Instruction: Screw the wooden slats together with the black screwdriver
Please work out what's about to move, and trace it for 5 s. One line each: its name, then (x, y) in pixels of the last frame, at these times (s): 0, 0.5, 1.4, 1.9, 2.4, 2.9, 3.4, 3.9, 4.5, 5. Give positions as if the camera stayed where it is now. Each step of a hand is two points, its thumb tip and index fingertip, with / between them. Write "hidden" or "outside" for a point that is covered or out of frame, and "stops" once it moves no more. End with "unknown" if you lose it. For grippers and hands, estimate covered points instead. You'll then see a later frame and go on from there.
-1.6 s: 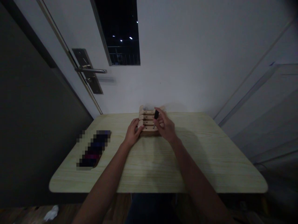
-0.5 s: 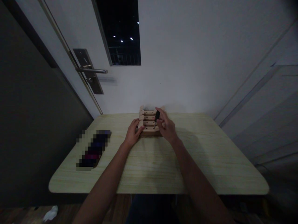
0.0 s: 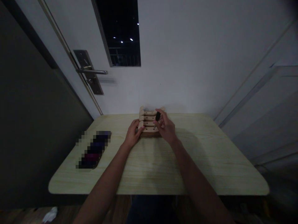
black-handled screwdriver: (157, 118) (157, 118) (157, 118) (156, 118) (156, 117) (156, 117) (155, 117) (154, 116) (148, 118) (147, 119)
right hand: (155, 121)/(156, 110) (158, 120)/(157, 109) (158, 120)/(157, 109) (153, 121)/(155, 111) (155, 120)/(156, 109) (157, 119)/(156, 109) (153, 120)/(154, 110) (153, 119)/(154, 108) (148, 122)/(147, 110) (148, 121)/(144, 110)

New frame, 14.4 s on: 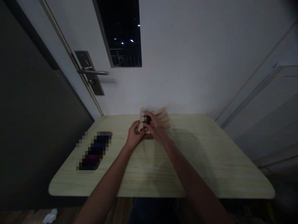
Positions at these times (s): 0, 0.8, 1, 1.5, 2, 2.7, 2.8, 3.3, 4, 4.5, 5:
right hand: (145, 124)/(143, 112) (145, 124)/(144, 112) (149, 122)/(146, 111) (145, 124)/(145, 112) (146, 124)/(146, 112) (148, 122)/(148, 111) (147, 123)/(148, 111) (147, 123)/(147, 112) (147, 123)/(148, 111) (147, 122)/(149, 111) (146, 123)/(150, 113)

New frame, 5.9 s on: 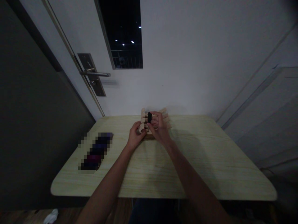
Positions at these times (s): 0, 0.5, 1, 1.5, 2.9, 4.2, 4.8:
black-handled screwdriver: (149, 119) (152, 119) (157, 116) (160, 117) (157, 120) stops
right hand: (148, 124)/(151, 114) (150, 123)/(153, 114) (155, 120)/(158, 112) (158, 120)/(160, 111) (154, 123)/(154, 112) (157, 121)/(156, 111) (157, 122)/(156, 112)

